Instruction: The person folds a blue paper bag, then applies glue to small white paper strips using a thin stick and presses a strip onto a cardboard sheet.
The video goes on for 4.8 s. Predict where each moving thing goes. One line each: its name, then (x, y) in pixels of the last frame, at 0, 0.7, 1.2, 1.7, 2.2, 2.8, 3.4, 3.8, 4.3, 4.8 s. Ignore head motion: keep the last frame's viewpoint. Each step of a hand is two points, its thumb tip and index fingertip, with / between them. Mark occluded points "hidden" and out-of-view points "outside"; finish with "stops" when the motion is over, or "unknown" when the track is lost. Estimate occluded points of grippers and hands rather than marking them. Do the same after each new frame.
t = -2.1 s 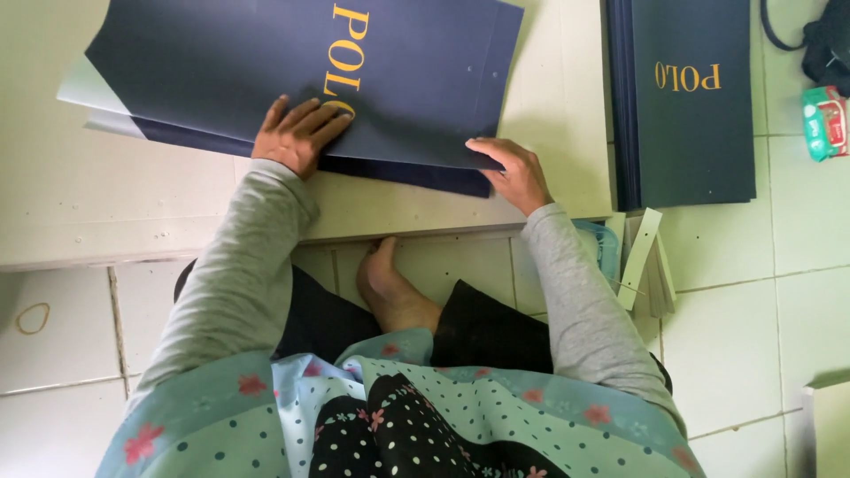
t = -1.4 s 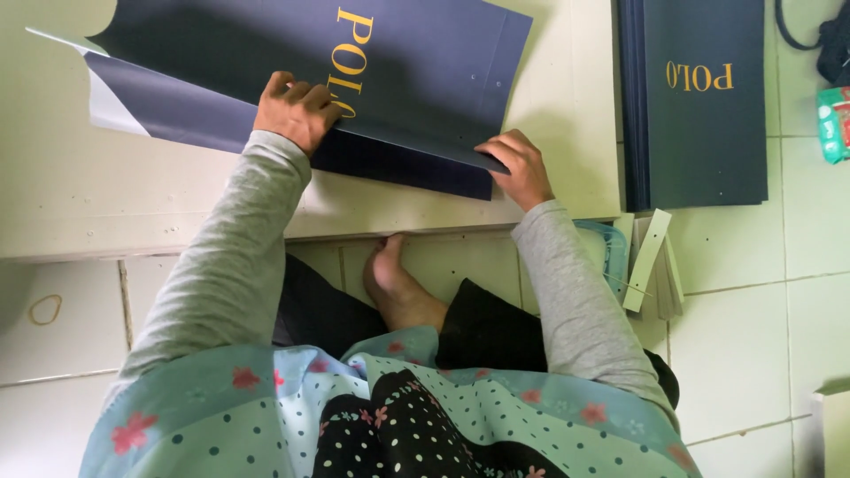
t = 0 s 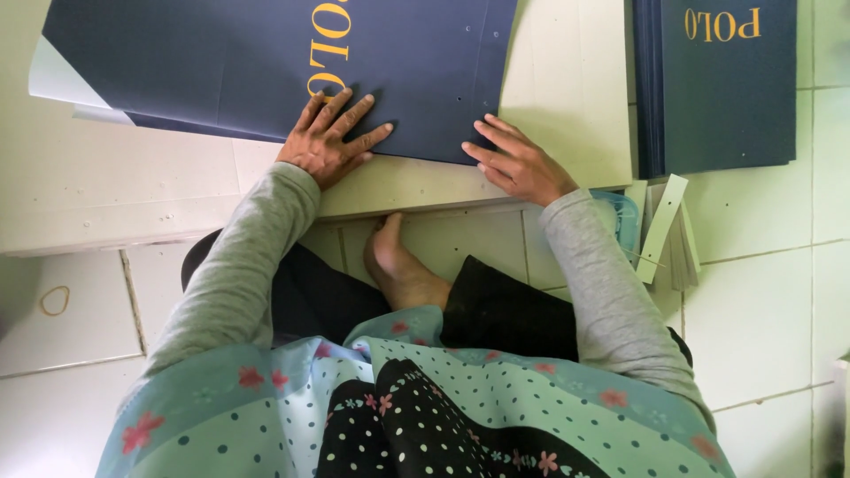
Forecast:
left hand: (372, 154)/(389, 131) (368, 158)/(388, 130) (369, 157)/(389, 131) (368, 156)/(388, 130) (325, 153)/(341, 115) (255, 146)/(267, 108) (254, 144)/(264, 109) (255, 141)/(266, 105) (259, 140)/(272, 105) (289, 147)/(288, 113)
right hand: (480, 165)/(461, 150) (477, 170)/(461, 158) (479, 168)/(466, 158) (399, 157)/(393, 118) (401, 162)/(398, 116) (406, 161)/(397, 118) (274, 138)/(267, 83) (377, 138)/(384, 91) (450, 147)/(473, 103) (295, 163)/(274, 118)

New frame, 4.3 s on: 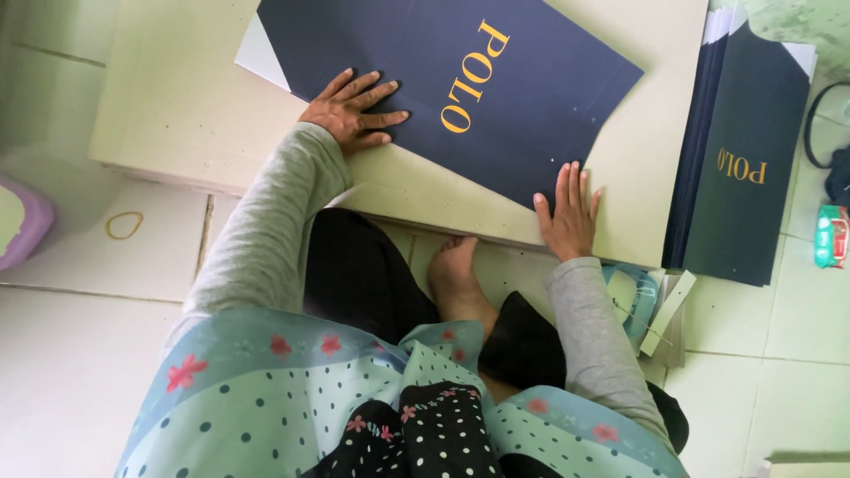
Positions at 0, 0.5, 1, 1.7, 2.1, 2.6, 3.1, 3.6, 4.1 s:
navy blue POLO paper bag: (432, 69) (435, 71) (439, 63) (437, 58) (435, 54) (428, 52) (422, 56) (420, 50) (444, 19)
left hand: (387, 140)/(407, 114) (400, 152)/(413, 125) (287, 101)/(304, 80) (288, 70)/(284, 62) (280, 66)/(281, 54) (290, 35)/(271, 26) (295, 29)/(311, 32) (314, 40)/(314, 48) (304, 43)/(274, 57)
right hand: (540, 195)/(567, 166) (412, 169)/(410, 126) (410, 152)/(400, 122) (364, 114)/(339, 91) (355, 109)/(339, 78) (350, 70)/(341, 49) (348, 68)/(344, 52) (395, 5)/outside outside

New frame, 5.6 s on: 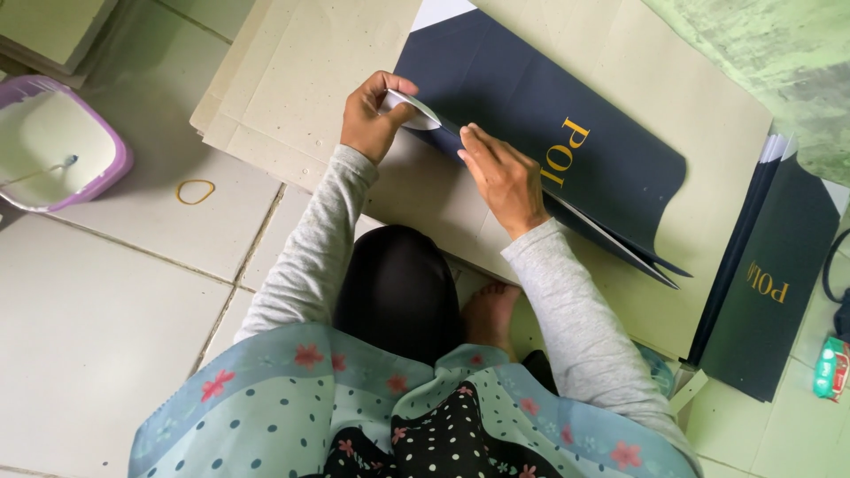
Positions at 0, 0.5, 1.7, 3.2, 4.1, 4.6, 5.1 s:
navy blue POLO paper bag: (531, 139) (533, 136) (543, 134) (521, 110) stops
left hand: (409, 108)/(413, 94) (425, 111)/(415, 93) (442, 98)/(436, 122) (444, 142)/(450, 140) (491, 190)/(513, 189) (524, 211)/(554, 216) (532, 215)/(562, 219)
right hand: (462, 147)/(464, 130) (473, 139)/(470, 128) (520, 168)/(525, 161) (574, 210)/(571, 207) (580, 231)/(575, 226) (578, 236)/(578, 221) (577, 239)/(596, 218)

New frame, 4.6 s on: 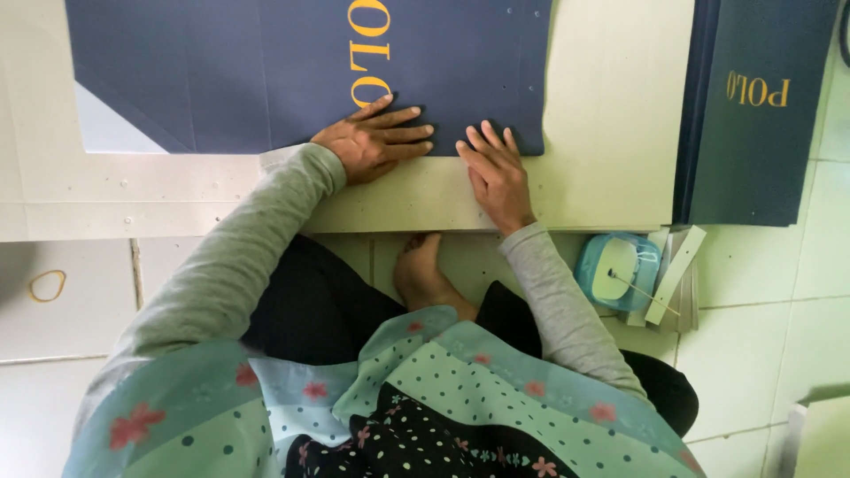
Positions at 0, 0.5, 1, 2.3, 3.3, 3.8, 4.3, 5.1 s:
navy blue POLO paper bag: (312, 50) (312, 46) (309, 51) (312, 58) (316, 57) (326, 65) (325, 92) (327, 98)
left hand: (399, 156)/(430, 148) (403, 160)/(435, 150) (405, 163)/(436, 152) (236, 195)/(248, 158) (150, 192)/(128, 145) (202, 154)/(147, 142) (350, 131)/(354, 108) (391, 141)/(396, 126)
right hand: (469, 157)/(458, 142) (471, 160)/(479, 127) (424, 166)/(440, 133) (341, 183)/(321, 148) (237, 178)/(200, 144) (499, 173)/(498, 156) (473, 140)/(461, 118) (475, 120)/(477, 117)

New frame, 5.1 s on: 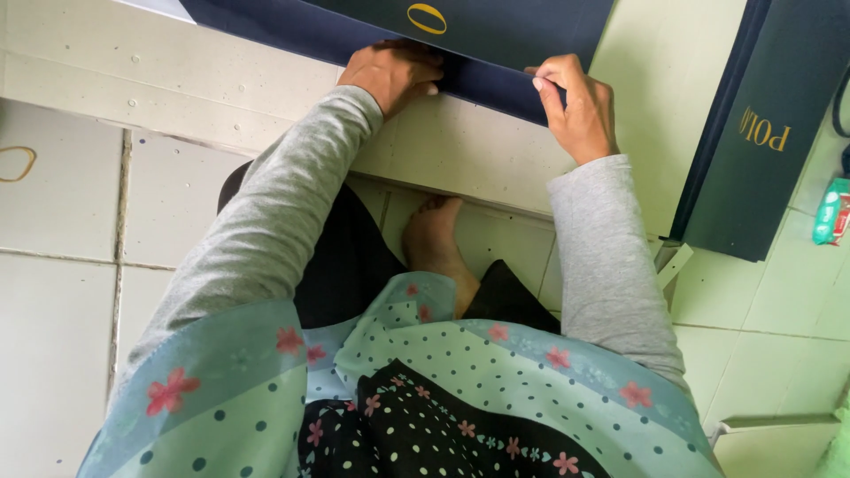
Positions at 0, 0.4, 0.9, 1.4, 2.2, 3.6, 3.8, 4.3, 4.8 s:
navy blue POLO paper bag: (385, 19) (385, 18) (383, 16) (386, 14) (382, 15) (443, 42) (445, 41) (448, 52) (451, 40)
left hand: (435, 87)/(442, 73) (435, 87)/(433, 76) (428, 98)/(436, 75) (429, 98)/(435, 79) (303, 54)/(319, 44) (356, 109)/(384, 70) (354, 111)/(383, 71) (292, 79)/(294, 23) (311, 94)/(294, 21)
right hand: (540, 79)/(544, 75) (531, 87)/(524, 77) (530, 81)/(524, 74) (529, 83)/(522, 76) (507, 116)/(497, 104) (497, 160)/(461, 135) (496, 161)/(462, 137) (488, 162)/(463, 141) (318, 86)/(311, 33)

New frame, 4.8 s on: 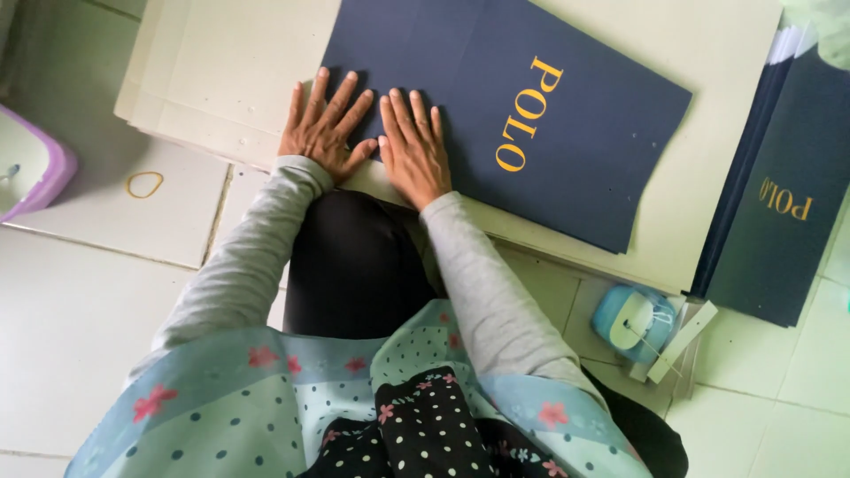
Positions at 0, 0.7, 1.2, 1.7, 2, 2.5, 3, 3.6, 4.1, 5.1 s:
navy blue POLO paper bag: (494, 109) (488, 111) (484, 108) (487, 114) (491, 107) (489, 106) (481, 116) (494, 107) (493, 115) (759, 124)
left hand: (377, 145)/(371, 89) (383, 148)/(379, 92) (373, 143)/(360, 86) (370, 135)/(364, 85) (366, 160)/(356, 94) (365, 157)/(356, 90) (360, 156)/(351, 85) (356, 157)/(353, 95) (328, 101)/(291, 75) outside
right hand: (382, 138)/(383, 99) (581, 218)/(602, 194) (418, 156)/(436, 118) (529, 199)/(542, 169) (599, 221)/(613, 195) (366, 139)/(366, 101) (554, 238)/(564, 207) (570, 237)/(580, 222) (565, 239)/(577, 227) (792, 365)/(812, 339)

